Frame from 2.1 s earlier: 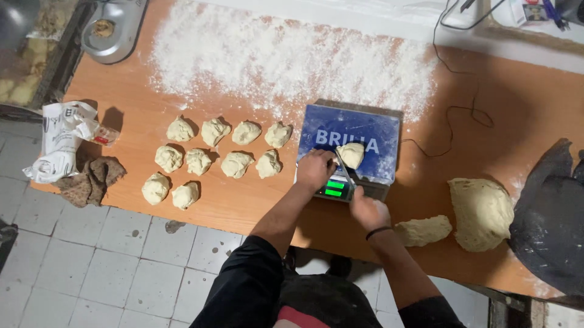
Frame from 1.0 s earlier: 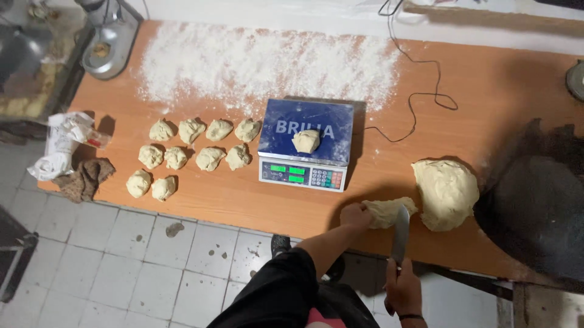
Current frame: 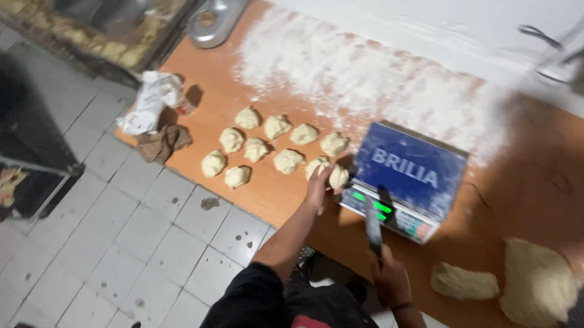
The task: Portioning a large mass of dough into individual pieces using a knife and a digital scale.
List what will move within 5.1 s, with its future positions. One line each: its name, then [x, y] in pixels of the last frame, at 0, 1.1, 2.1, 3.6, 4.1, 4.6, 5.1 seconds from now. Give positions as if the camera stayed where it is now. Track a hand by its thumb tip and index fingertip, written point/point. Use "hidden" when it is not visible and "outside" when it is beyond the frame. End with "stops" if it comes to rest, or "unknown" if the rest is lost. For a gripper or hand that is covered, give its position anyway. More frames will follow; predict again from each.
kitchen knife: [373, 228] [475, 289] outside outside [444, 292] [428, 284] [460, 324]
dough portion: [338, 177] [271, 184] stops
dough strip: [464, 282] [480, 285] [513, 297] [465, 290] [453, 283] stops
dough portion: hidden hidden [455, 278] [418, 178] stops
left hand: [329, 165]/[333, 164] [448, 291]/[459, 264] [461, 295]/[462, 264] [446, 285]/[438, 274] [429, 278]/[426, 268] [426, 269]/[417, 260] [425, 178]/[420, 166]
right hand: [369, 258]/[374, 249] [474, 315]/[477, 322] outside outside [443, 323]/outside [426, 317]/[429, 319] outside

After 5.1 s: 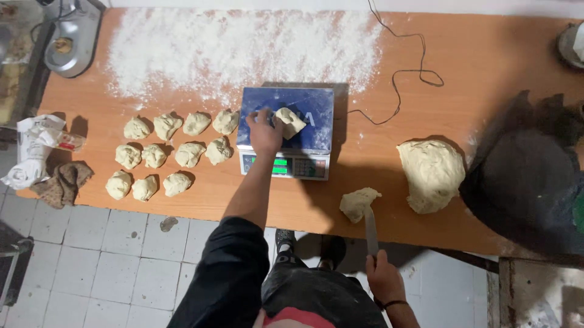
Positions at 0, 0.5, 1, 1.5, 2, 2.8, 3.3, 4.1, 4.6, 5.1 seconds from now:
kitchen knife: [371, 236] [374, 236] [374, 235] [348, 221] [330, 214] [322, 220] [363, 243] [367, 210] [364, 225] [369, 225]
blue digital scale: [287, 130] [287, 130] [287, 130] [287, 130] [287, 130] [282, 130] [338, 112] [359, 112] stops
dough portion: [289, 122] [289, 122] [289, 122] [284, 123] [255, 120] [203, 187] stops
dough portion: hidden hidden hidden hidden hidden hidden hidden hidden [347, 201] [353, 111]
left hand: [279, 122]/[271, 112] [353, 221]/[342, 201] [337, 204]/[333, 198] [291, 143]/[278, 120] [232, 116]/[239, 106] [231, 140]/[221, 130] [308, 114]/[293, 100] [351, 214]/[351, 191] [342, 188]/[342, 189] [344, 115]/[350, 98]
right hand: [369, 261]/[376, 265] [375, 263]/[381, 264] [376, 263]/[382, 262] [349, 247]/[357, 244] [326, 240]/[333, 245] [321, 245]/[327, 247] [354, 268]/[357, 274] [378, 238]/[380, 234] [374, 247]/[377, 242] [371, 253]/[379, 253]

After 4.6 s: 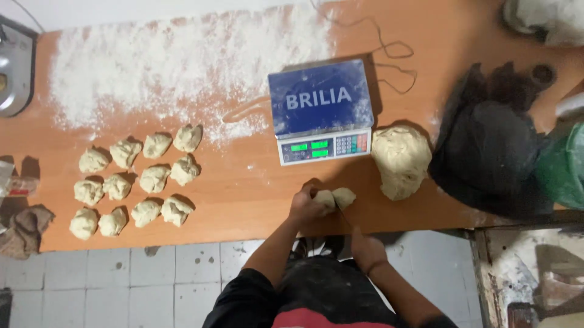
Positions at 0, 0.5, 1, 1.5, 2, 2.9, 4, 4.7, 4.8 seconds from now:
kitchen knife: [345, 219] [349, 218] [377, 215] [385, 200] [347, 199] [365, 206] [375, 200] [337, 209] [328, 209]
dough strip: [344, 197] [344, 197] [346, 193] [338, 190] [337, 192] [333, 197] [341, 185] [334, 191] [326, 195]
dough portion: [324, 200] [314, 111] [303, 92] stops
left hand: [316, 188]/[317, 188] [304, 116]/[308, 96] [346, 201]/[342, 180] [341, 205]/[332, 184] [335, 203]/[329, 193] [303, 104]/[297, 102] [340, 196]/[333, 185] [324, 197]/[321, 195] [317, 201]/[313, 203]
right hand: [357, 239]/[359, 233] [354, 246]/[362, 245] [382, 240]/[388, 240] [397, 225]/[403, 222] [365, 221]/[369, 217] [370, 231]/[378, 231] [385, 227]/[390, 224] [346, 229]/[353, 225] [340, 232]/[344, 227]

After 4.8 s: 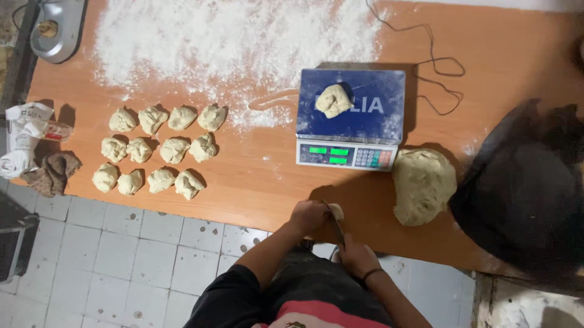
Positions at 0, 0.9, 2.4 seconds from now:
kitchen knife: [335, 224] [366, 231] [361, 158]
left hand: [325, 215]/[321, 215] [339, 99]/[321, 88] [327, 123]/[317, 106]
right hand: [342, 250]/[347, 246] [368, 261]/[374, 259] [352, 176]/[357, 176]

